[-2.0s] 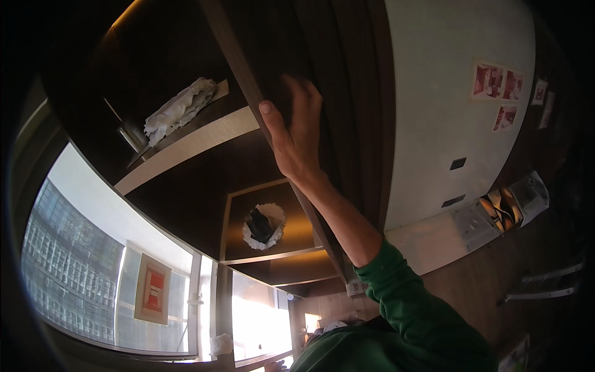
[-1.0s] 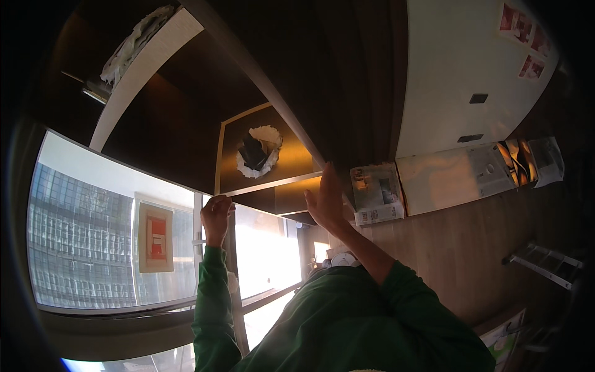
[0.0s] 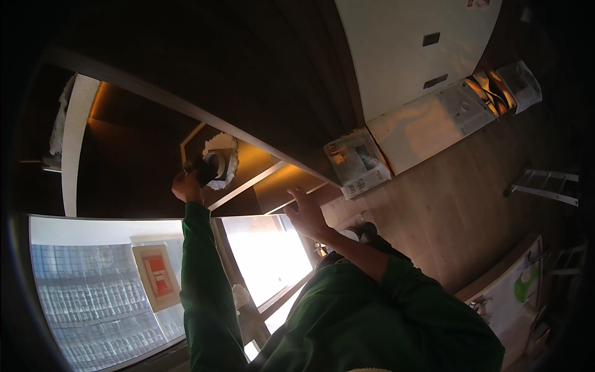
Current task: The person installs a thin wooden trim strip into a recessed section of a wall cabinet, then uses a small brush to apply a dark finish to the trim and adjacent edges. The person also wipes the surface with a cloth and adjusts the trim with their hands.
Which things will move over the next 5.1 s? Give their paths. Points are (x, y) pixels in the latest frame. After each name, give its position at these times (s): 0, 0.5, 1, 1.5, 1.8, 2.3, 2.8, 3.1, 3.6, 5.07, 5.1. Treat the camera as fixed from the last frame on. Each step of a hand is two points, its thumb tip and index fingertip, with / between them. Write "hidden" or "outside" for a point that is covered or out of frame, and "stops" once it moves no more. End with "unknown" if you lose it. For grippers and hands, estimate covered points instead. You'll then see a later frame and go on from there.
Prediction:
folded black sandpaper: (202, 169) (291, 168) (262, 135) (185, 121) (256, 146) (237, 137) (215, 126) (160, 91) (76, 39) (325, 165) (313, 158)
left hand: (195, 167)/(187, 167) (257, 182)/(254, 164) (126, 101)/(138, 67) unknown
right hand: (285, 209)/(290, 189) (286, 169)/(278, 160) (260, 152)/(256, 122) (201, 146)/(202, 98) (240, 160)/(250, 123) (292, 172)/(298, 150) (218, 139)/(218, 103) (96, 80)/(93, 31) unknown

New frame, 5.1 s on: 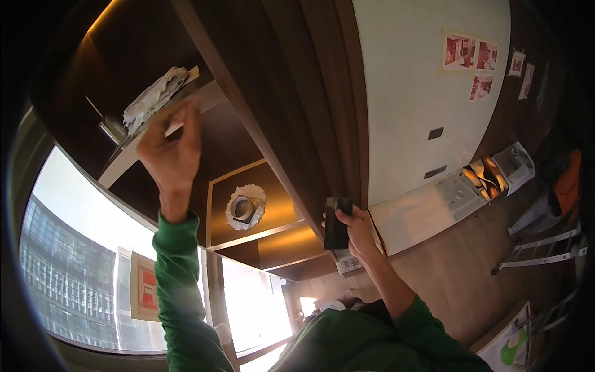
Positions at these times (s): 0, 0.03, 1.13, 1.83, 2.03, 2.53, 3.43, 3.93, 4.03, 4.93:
folded black sandpaper: (337, 223) (331, 215) (272, 143) (273, 142) (266, 129) (242, 86) (364, 234) (347, 232) (347, 232) (314, 227)
left hand: (192, 104)/(188, 101) (178, 92)/(173, 89) (166, 62)/(149, 62) (167, 65)/(150, 64) (169, 63)/(150, 64) (167, 63)/(149, 65) (239, 118)/(177, 94) (220, 97)/(227, 105) (207, 106)/(213, 109) (121, 182)/(123, 169)
right hand: (343, 210)/(338, 208) (334, 200)/(330, 199) (257, 125)/(260, 123) (265, 131)/(266, 132) (251, 110)/(252, 109) (229, 73)/(235, 73) (359, 219)/(361, 222) (343, 215)/(343, 217) (343, 214)/(343, 216) (310, 207)/(309, 208)

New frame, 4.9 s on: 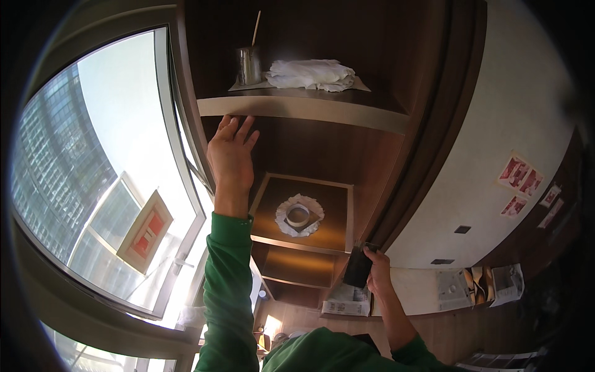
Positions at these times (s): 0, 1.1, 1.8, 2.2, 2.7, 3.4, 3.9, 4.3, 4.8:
folded black sandpaper: (359, 266) (362, 194) (317, 198) (342, 136) (307, 115) (242, 108) (235, 109) (231, 110) (212, 107)
left hand: (228, 123)/(230, 112) (257, 151)/(247, 117) (256, 129)/(249, 124) (234, 133)/(227, 138) (240, 145)/(237, 146) (241, 150)/(238, 150) (241, 151)/(236, 155) stops
right hand: (365, 248)/(363, 248) (370, 189)/(370, 176) (328, 173)/(322, 166) (321, 132)/(334, 123) (294, 116)/(300, 106) (240, 111)/(242, 105) (227, 113)/(227, 104) (225, 113)/(228, 108) (218, 113)/(220, 105)

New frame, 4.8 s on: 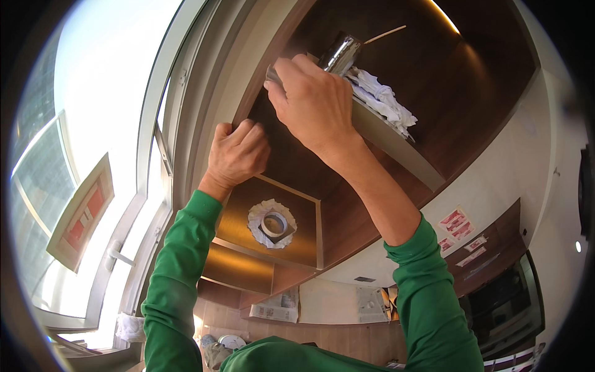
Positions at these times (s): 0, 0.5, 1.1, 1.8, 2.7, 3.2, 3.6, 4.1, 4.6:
folded black sandpaper: (274, 75) (289, 85) (349, 213) (344, 292) (345, 273) (257, 291) (282, 152) (309, 92) (343, 116)
left hand: (263, 142)/(259, 148) (260, 141)/(259, 146) (262, 135)/(263, 132) (299, 114)/(288, 94) (353, 229)/(347, 216) (265, 265)/(261, 263) (310, 129)/(294, 118) (318, 88)/(318, 82) (352, 105)/(353, 101)
right hand: (278, 87)/(289, 80) (281, 89)/(292, 82) (331, 208)/(340, 202) (342, 277)/(339, 278) (353, 256)/(345, 250) (260, 290)/(253, 287) (357, 264)/(374, 260) (329, 242)/(353, 230) (327, 243)/(353, 231)

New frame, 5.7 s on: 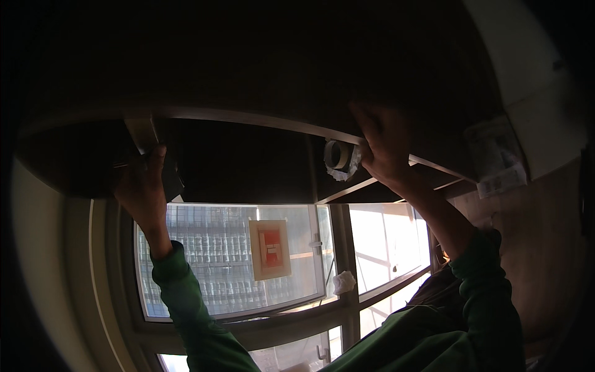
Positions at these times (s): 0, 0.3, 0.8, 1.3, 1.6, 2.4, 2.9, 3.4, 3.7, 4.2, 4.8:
folded black sandpaper: (170, 177) (170, 173) (166, 167) (327, 226) (299, 188) (167, 149) (189, 134) (190, 136) (189, 137) (191, 138) (186, 139)
left hand: (152, 152)/(158, 139) (152, 140)/(152, 125) (153, 137)/(158, 123) (312, 219)/(319, 210) (220, 177)/(230, 162) (163, 179)/(196, 143) (177, 203)/(194, 176) (185, 147)/(199, 152) (185, 156)/(196, 156) (188, 150)/(195, 153) (206, 186)/(202, 189)
right hand: (362, 137)/(352, 104) (366, 137)/(353, 103) (361, 138)/(351, 106) (313, 247)/(304, 190) (283, 191)/(277, 174) (172, 156)/(163, 144) (192, 138)/(182, 127) (198, 144)/(185, 129) (196, 145)/(186, 132) (197, 143)/(186, 134) (191, 145)/(183, 135)

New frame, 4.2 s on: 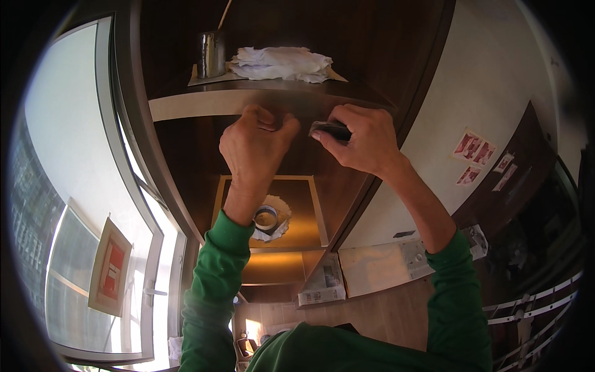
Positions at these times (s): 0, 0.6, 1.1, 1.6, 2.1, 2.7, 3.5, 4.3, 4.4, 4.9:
folded black sandpaper: (330, 131) (331, 128) (312, 116) (273, 111) (204, 110) (179, 112) (174, 117) (351, 237) (350, 239) (340, 222)
left hand: (286, 117)/(269, 120) (180, 141)/(177, 138) (184, 153)/(186, 150) (185, 156)/(186, 150) (190, 159)/(187, 151) (194, 160)/(191, 152) (199, 163)/(196, 155) (289, 109)/(291, 108) (324, 109)/(324, 112) (299, 159)/(304, 149)
right hand: (319, 135)/(334, 126) (317, 129)/(333, 124) (297, 116)/(315, 107) (255, 112)/(273, 107) (195, 113)/(212, 105) (174, 114)/(190, 107) (173, 120)/(187, 112) (359, 220)/(346, 220) (357, 223)/(344, 222) (346, 214)/(332, 199)

